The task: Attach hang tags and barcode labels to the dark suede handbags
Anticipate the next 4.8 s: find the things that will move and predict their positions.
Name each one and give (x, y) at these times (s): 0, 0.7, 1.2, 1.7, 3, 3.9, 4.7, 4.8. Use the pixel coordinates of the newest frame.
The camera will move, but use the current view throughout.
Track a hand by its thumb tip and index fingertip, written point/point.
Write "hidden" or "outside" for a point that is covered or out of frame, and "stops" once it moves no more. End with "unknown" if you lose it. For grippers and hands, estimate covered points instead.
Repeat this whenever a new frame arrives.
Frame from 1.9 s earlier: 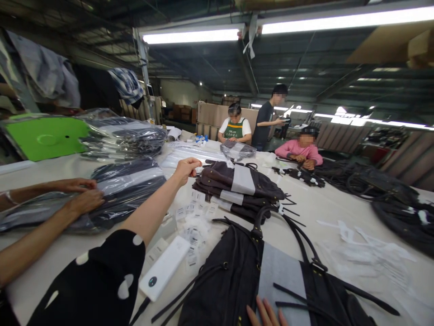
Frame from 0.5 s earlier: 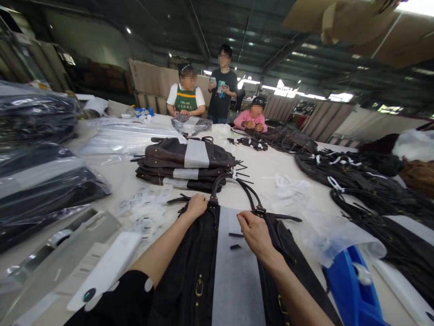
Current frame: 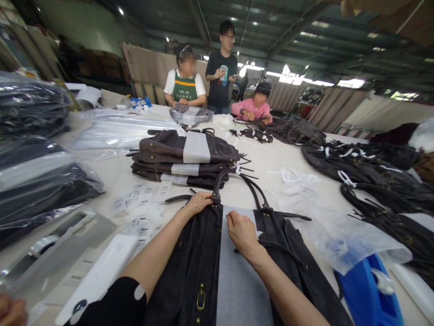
dark suede handbag with grey paper band: (239, 272) (238, 237) (240, 254) (237, 268) stops
grey hang tag: hidden hidden hidden (205, 242) (212, 225) (213, 219) stops
left hand: (213, 201)/(216, 200) (203, 201)/(204, 204) (203, 203)/(207, 205) (208, 206)/(208, 212) (209, 212)/(210, 214) (212, 209)/(214, 205) (214, 212)/(217, 214) (214, 212)/(217, 215)
right hand: (230, 215)/(229, 220) (227, 217)/(220, 214) (214, 215)/(218, 212) (211, 224)/(212, 225) (217, 209)/(211, 212) (223, 207)/(221, 208) (221, 210)/(219, 212) (221, 210)/(219, 212)

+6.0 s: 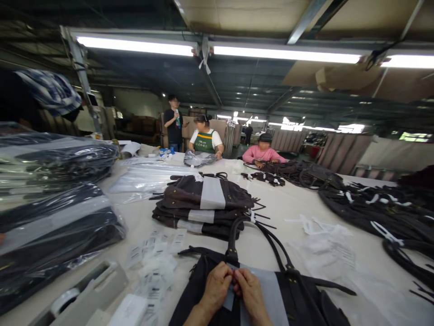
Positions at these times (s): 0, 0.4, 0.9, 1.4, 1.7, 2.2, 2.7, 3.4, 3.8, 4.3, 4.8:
dark suede handbag with grey paper band: (261, 301) (261, 301) (261, 301) (261, 301) (261, 301) (261, 301) (261, 301) outside outside outside outside
grey hang tag: (229, 294) (231, 295) (230, 294) (231, 294) (231, 293) (236, 287) (241, 288) (226, 305) stops
clear plastic bag: (373, 294) (373, 294) (373, 294) (373, 294) (373, 294) (373, 294) (373, 294) (373, 294) (373, 294) (373, 294) (386, 298)
left hand: (228, 276)/(232, 282) (229, 275)/(233, 281) (229, 276)/(231, 283) (228, 278)/(232, 283) (228, 278)/(232, 283) (228, 275)/(232, 264) (233, 291)/(228, 284) (212, 299)/(214, 284) outside outside outside
right hand: (235, 268)/(233, 279) (236, 270)/(234, 275) (235, 271)/(234, 280) (235, 273)/(235, 281) (235, 273)/(234, 282) (241, 281)/(240, 272) (241, 304)/(244, 290) outside outside outside unknown

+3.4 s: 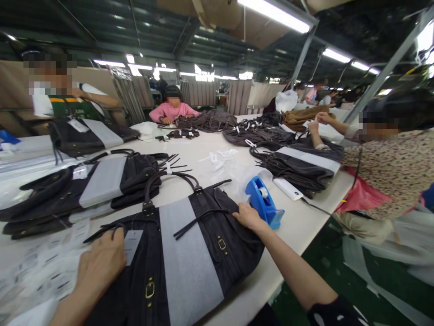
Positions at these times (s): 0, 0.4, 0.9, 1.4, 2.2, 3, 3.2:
dark suede handbag with grey paper band: (184, 258) (171, 258) (172, 246) (183, 232) (173, 233) (165, 237) (166, 242)
clear plastic bag: (241, 179) (241, 179) (241, 179) (239, 177) (237, 173) (248, 172) (250, 173)
left hand: (125, 247)/(126, 238) (211, 226)/(223, 218) (208, 218)/(213, 219) (190, 206)/(190, 203) (209, 229)/(217, 229) stops
right hand: (234, 212)/(237, 209) (218, 236)/(214, 231) (240, 208)/(235, 202) unknown

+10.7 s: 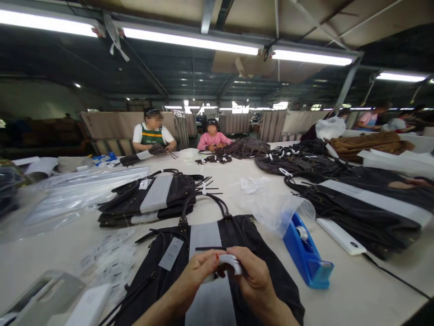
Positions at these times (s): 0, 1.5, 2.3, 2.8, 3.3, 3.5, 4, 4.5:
banded stack of barcode tags: (228, 264) (219, 272) stops
right hand: (236, 266)/(226, 254) (228, 294)/(222, 277) unknown

